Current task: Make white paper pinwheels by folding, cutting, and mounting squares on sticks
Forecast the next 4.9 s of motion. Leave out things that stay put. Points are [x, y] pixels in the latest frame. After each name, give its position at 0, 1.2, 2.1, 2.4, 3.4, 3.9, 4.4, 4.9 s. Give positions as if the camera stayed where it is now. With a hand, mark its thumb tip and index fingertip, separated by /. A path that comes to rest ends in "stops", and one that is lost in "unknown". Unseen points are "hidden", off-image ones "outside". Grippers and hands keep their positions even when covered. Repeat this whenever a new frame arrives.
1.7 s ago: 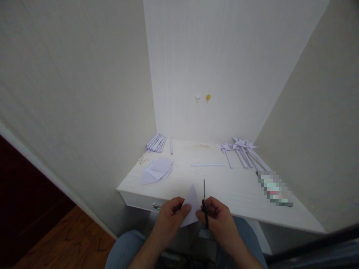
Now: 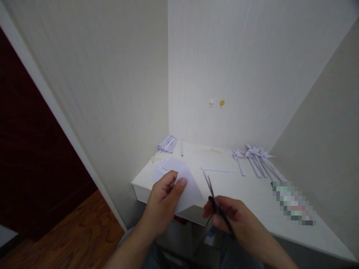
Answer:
white folded paper square: [187, 191] [192, 190] [195, 188] [196, 189] [195, 188] [195, 188] [195, 189] [194, 192]
black-handled scissors: [215, 203] [221, 217] [222, 217] [223, 216] [222, 217] [222, 217] [222, 217] [218, 218]
left hand: [187, 179]/[186, 189] [197, 179]/[194, 189] [199, 177]/[198, 189] [200, 177]/[199, 188] [200, 177]/[198, 188] [200, 178]/[198, 188] [199, 179]/[198, 189] [196, 179]/[192, 191]
right hand: [207, 213]/[206, 215] [215, 235]/[219, 239] [215, 236]/[221, 239] [215, 237]/[222, 240] [213, 240]/[224, 244] [212, 241]/[227, 246] [212, 239]/[226, 247] [209, 241]/[224, 245]

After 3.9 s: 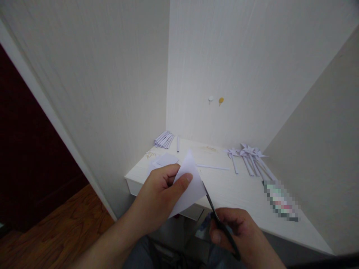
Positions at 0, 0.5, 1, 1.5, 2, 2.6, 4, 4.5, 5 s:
white folded paper square: [190, 185] [190, 186] [188, 189] [188, 193] [188, 193] [186, 198] [187, 208] stops
black-handled scissors: [215, 214] [215, 215] [211, 216] [212, 215] [211, 214] [208, 215] stops
left hand: [195, 175]/[193, 185] [194, 177]/[193, 186] [191, 176]/[187, 188] [192, 180]/[188, 190] [193, 180]/[191, 190] [192, 184]/[188, 194] [191, 182]/[184, 198] [193, 184]/[185, 198] [190, 180]/[186, 194]
right hand: [204, 238]/[219, 242] [204, 236]/[217, 244] [201, 238]/[216, 242] [202, 233]/[217, 239] [201, 231]/[216, 236] [198, 233]/[215, 239] [196, 234]/[207, 239] [195, 230]/[203, 237] [194, 231]/[205, 238]

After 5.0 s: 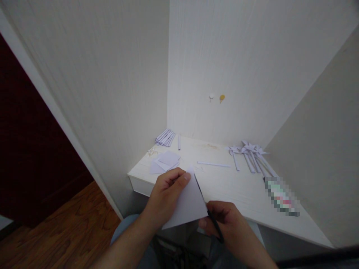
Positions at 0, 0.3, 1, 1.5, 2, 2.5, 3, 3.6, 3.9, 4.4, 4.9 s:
white folded paper square: [189, 203] [188, 200] [188, 197] [191, 185] [194, 168] [190, 169] [198, 176] [196, 169] [195, 168] [190, 168] [196, 171]
black-handled scissors: [208, 209] [206, 207] [203, 200] [202, 184] [204, 168] [215, 169] [217, 170] [213, 179] [216, 179] [220, 181] [222, 183]
left hand: [192, 174]/[187, 188] [191, 173]/[187, 187] [192, 174]/[189, 185] [196, 169]/[193, 178] [201, 159]/[198, 165] [191, 158]/[189, 164] [198, 175]/[190, 183] [195, 174]/[192, 182] [194, 172]/[191, 180] [196, 177]/[193, 182] [188, 172]/[189, 181]
right hand: [195, 222]/[206, 229] [195, 219]/[207, 229] [196, 213]/[203, 218] [193, 190]/[198, 198] [197, 169]/[200, 177] [204, 173]/[205, 174] [203, 174]/[204, 176] [198, 186]/[200, 189] [200, 186]/[204, 189] [201, 189]/[206, 190] [207, 188]/[210, 193]

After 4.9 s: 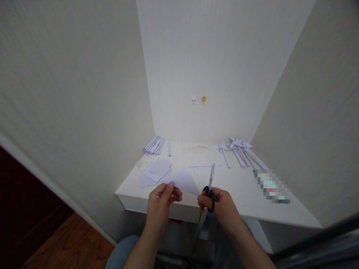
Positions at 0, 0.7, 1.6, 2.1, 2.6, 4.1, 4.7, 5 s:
white folded paper square: [183, 180] [175, 180] [180, 185] [192, 192] [193, 194] [190, 201] [186, 210] [192, 206]
black-handled scissors: [210, 189] [211, 196] [218, 189] [216, 182] stops
left hand: [175, 183]/[177, 192] [164, 185]/[164, 190] [166, 186]/[165, 192] [177, 186]/[178, 193] [179, 190]/[182, 195] [189, 194]/[187, 194] [193, 196]/[189, 203] [193, 198]/[197, 206]
right hand: [196, 197]/[200, 201] [214, 204]/[217, 202] [217, 195]/[225, 196] [200, 190]/[199, 192] [199, 198]/[201, 191] [207, 212]/[197, 217] [201, 221]/[193, 225] [198, 207]/[197, 206]

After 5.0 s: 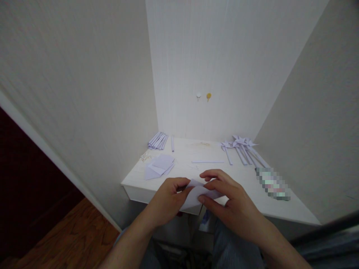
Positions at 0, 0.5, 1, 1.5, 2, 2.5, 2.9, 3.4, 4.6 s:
white folded paper square: [196, 194] [198, 190] [202, 194] [203, 195] [206, 198] [208, 204] [211, 207] [211, 207] [204, 194]
left hand: [198, 187]/[201, 195] [196, 185]/[196, 186] [199, 191]/[204, 186] [200, 193]/[206, 186] [199, 192]/[197, 187] [200, 191]/[195, 187] [200, 192]/[197, 188] [200, 192]/[198, 190] [202, 189]/[205, 202]
right hand: [202, 196]/[201, 195] [201, 194]/[212, 204] [205, 187]/[207, 192] [207, 186]/[209, 186] [209, 186]/[210, 190] [213, 190]/[212, 188] [213, 190]/[211, 192] [213, 189]/[213, 194] [212, 184]/[214, 193]

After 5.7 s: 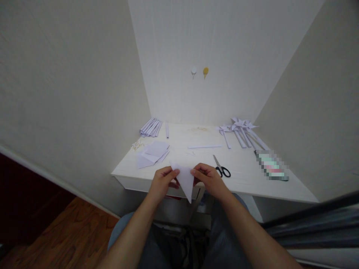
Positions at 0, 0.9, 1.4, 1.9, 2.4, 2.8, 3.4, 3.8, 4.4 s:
white folded paper square: [185, 179] [189, 176] [190, 183] [185, 179] [172, 173] [167, 173] [174, 160] [180, 156] [178, 157]
black-handled scissors: [220, 167] [220, 167] [220, 167] [220, 167] [221, 168] [223, 174] [226, 160] [229, 155] [218, 151]
left hand: [180, 169]/[180, 175] [191, 178]/[186, 188] [198, 192]/[194, 193] [190, 184]/[185, 191] [181, 181]/[179, 182] [178, 178]/[176, 179] [183, 165]/[181, 169] [190, 160]/[189, 164] [188, 163]/[185, 165]
right hand: [190, 170]/[193, 176] [194, 167]/[196, 173] [194, 172]/[198, 178] [209, 167]/[212, 174] [222, 167]/[227, 171] [226, 179]/[231, 183] [224, 164]/[220, 169] [218, 163]/[217, 167] [196, 170]/[196, 170]

